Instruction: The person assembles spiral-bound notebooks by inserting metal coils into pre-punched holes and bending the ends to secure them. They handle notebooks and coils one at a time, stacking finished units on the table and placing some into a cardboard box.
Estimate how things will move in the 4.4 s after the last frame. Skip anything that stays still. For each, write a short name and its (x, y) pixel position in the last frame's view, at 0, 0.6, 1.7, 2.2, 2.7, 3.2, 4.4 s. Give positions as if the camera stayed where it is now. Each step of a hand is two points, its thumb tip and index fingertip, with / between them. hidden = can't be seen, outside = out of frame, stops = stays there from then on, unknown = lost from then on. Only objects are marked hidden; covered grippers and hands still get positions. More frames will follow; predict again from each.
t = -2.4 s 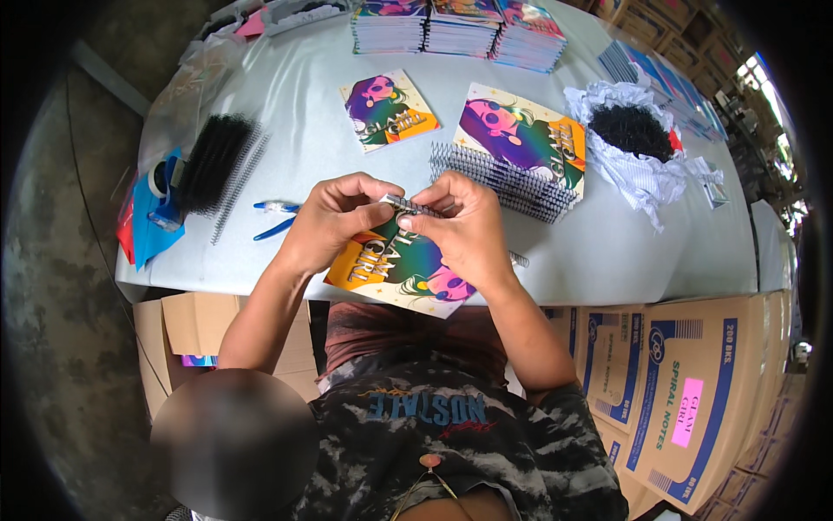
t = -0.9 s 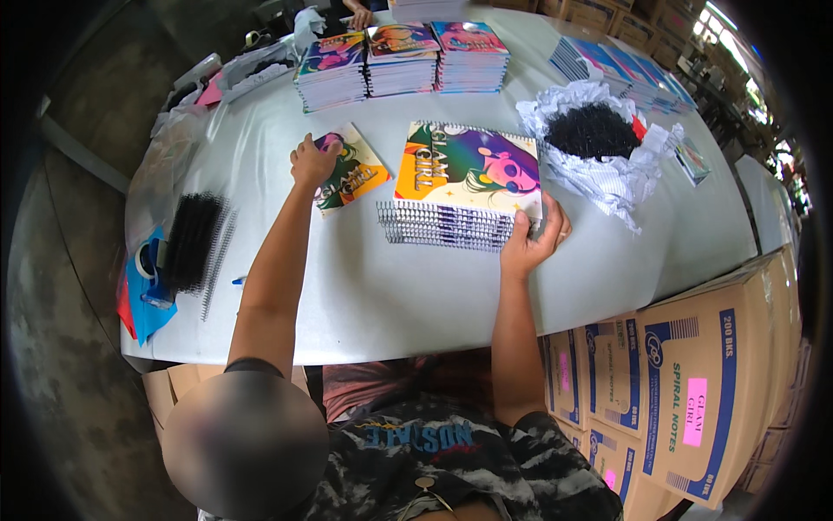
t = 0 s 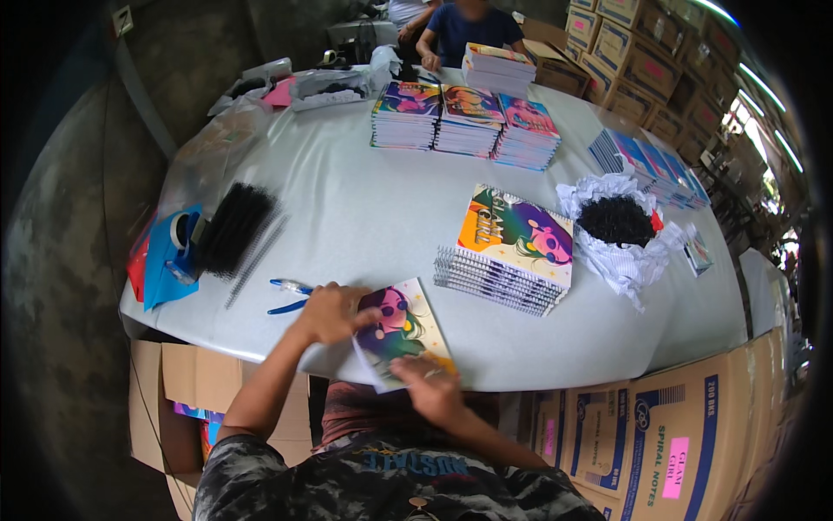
yellow and green Glam Girl notebook: (402, 333) (432, 325) (429, 313) (427, 319) (416, 327) (400, 339) (372, 357)
black metal spiral coil: hidden (337, 283) (358, 279) (340, 274) (326, 267) (332, 285) (295, 309)
left hand: (374, 317)/(367, 286) (336, 291)/(338, 276) (354, 269)/(351, 285) (356, 283)/(359, 269) (354, 298)/(353, 284) (371, 341)/(327, 264) (378, 386)/(345, 320)
right hand: (411, 377)/(401, 364) (463, 344)/(463, 326) (465, 325)/(465, 304) (462, 330)/(459, 312) (454, 341)/(446, 326) (437, 357)/(435, 337) (403, 369)/(395, 348)

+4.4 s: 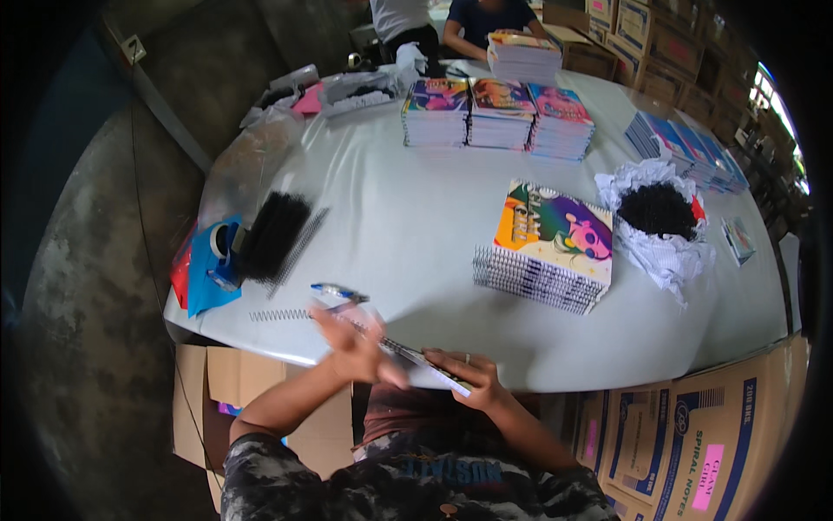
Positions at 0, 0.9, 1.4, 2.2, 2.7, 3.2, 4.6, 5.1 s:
yellow and green Glam Girl notebook: (410, 361) (417, 354) (389, 317) (431, 354) (577, 192) (556, 229) stops
black metal spiral coil: (332, 317) (370, 312) (394, 303) (451, 322) (564, 249) (549, 262) (522, 270) (522, 270)
left hand: (415, 389)/(380, 326) (436, 393)/(412, 321) (450, 399)/(427, 337) (410, 314)/(416, 306) (505, 207)/(492, 185) (474, 236)/(466, 228) (436, 353)/(431, 343) (434, 354)/(429, 344)
right hand: (440, 372)/(431, 352) (418, 363)/(416, 335) (413, 363)/(419, 316) (432, 327)/(442, 317) (616, 262)/(633, 259) (597, 278)/(618, 260) unknown

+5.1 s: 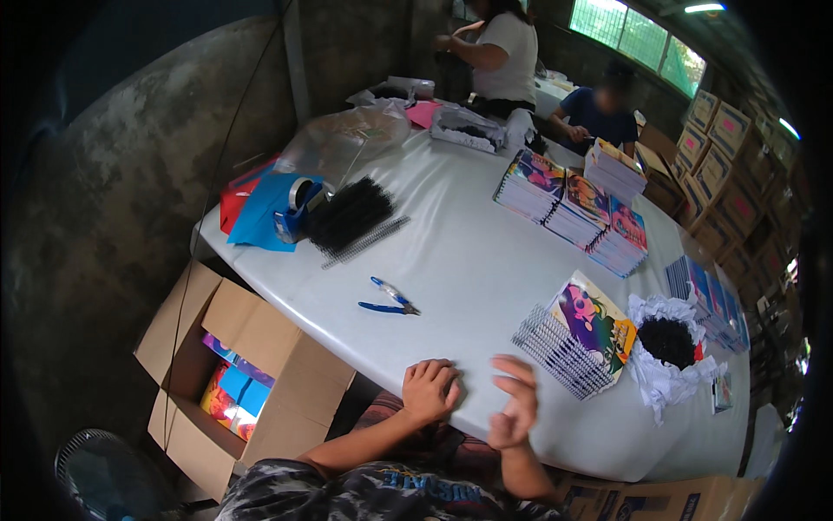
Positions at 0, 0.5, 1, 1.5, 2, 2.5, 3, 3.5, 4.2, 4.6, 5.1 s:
left hand: (456, 382)/(456, 372) (331, 356)/(327, 347) (247, 367)/(265, 388) (218, 364)/(231, 368) (223, 343)/(236, 343) (212, 347)/(234, 344) (210, 343)/(233, 342) (218, 356)/(243, 353) (204, 348)/(223, 353) (213, 348)/(232, 350) (212, 348)/(233, 347)
right hand: (489, 414)/(496, 378) (453, 397)/(459, 377) (386, 370)/(384, 346) (388, 370)/(385, 348) (382, 377)/(381, 348) stops

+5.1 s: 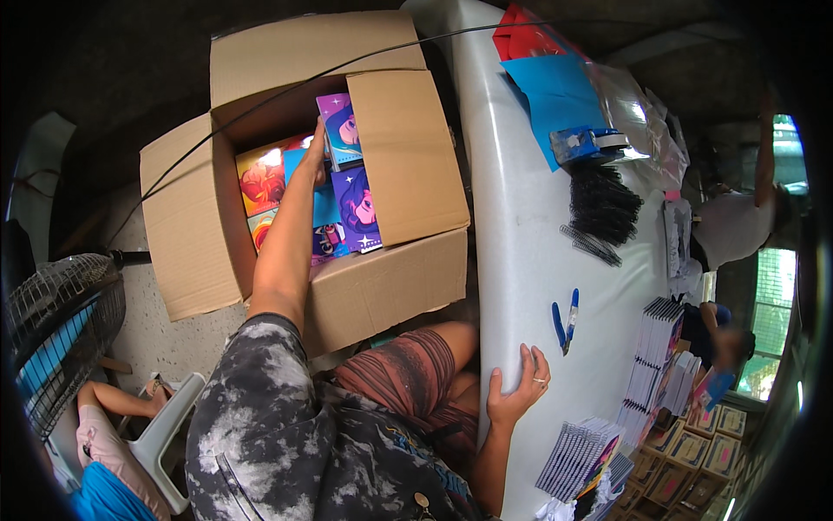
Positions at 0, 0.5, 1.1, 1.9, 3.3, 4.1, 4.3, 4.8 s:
stack of unbound purple notebooks: (340, 130) (349, 127) (345, 125) (325, 111) (627, 353) stops
purple Glam Girl notebook: hidden hidden hidden (323, 99) (630, 346) (567, 469) (572, 445) (558, 432)
left hand: (324, 117)/(339, 132) (323, 116)/(341, 132) (346, 122)/(360, 127) (270, 119)/(285, 114) (643, 322)/(627, 320) (582, 431)/(594, 442) (574, 417)/(600, 395) (589, 256)/(596, 238)

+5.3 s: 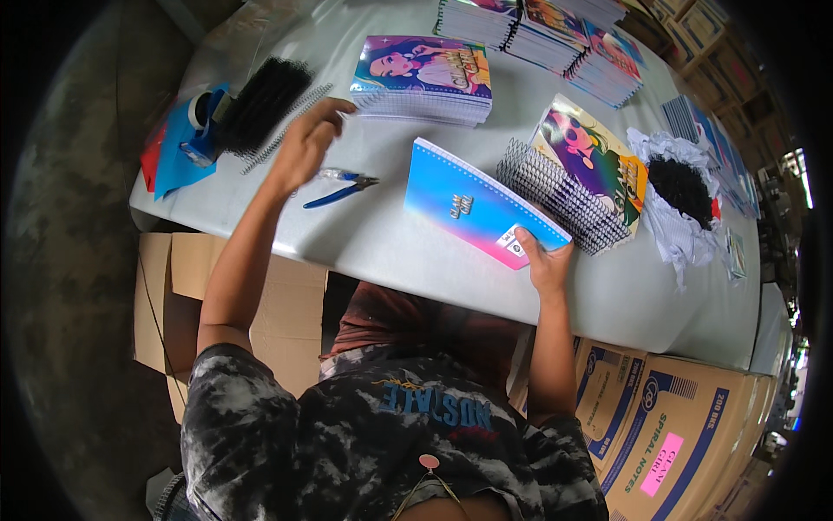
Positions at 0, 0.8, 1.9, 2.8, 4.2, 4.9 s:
purple Glam Girl notebook: (479, 211) (473, 212) (431, 242) (425, 257) (435, 251) (448, 247)
black metal spiral coil: (341, 111) (398, 146) (352, 174) (348, 191) (321, 166) (350, 168)
left hand: (335, 120)/(343, 118) (397, 143)/(393, 159) (401, 251)/(371, 164) (394, 278)/(368, 193) (422, 263)/(380, 174) (423, 219)/(433, 202)
right hand: (518, 229)/(522, 208) (511, 233)/(514, 212) (469, 269)/(469, 248) (452, 279)/(448, 255) (457, 257)/(455, 237) (468, 249)/(469, 226)

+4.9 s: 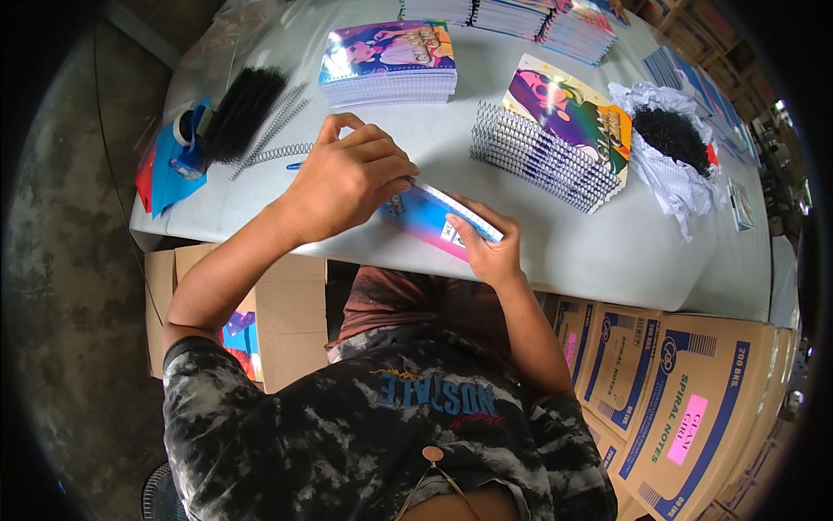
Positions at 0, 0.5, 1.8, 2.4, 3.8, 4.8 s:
purple Glam Girl notebook: (429, 216) (415, 200) (440, 219) (465, 257) (591, 114) (586, 113)
black metal spiral coil: (319, 151) (371, 156) (366, 163) (500, 219) (599, 85) (580, 75)
purple Glam Girl notebook: (387, 49) (387, 49) (387, 49) (387, 49) (387, 49) (424, 232)
left hand: (398, 190)/(404, 172) (420, 262)/(418, 186) (458, 297)/(462, 205) (422, 149)/(435, 142) (528, 78)/(515, 72) (397, 202)/(400, 189)
right hand: (450, 216)/(448, 193) (450, 218)/(447, 192) (421, 227)/(426, 188) (458, 173)/(468, 185) (638, 159)/(636, 146) (452, 216)/(449, 182)

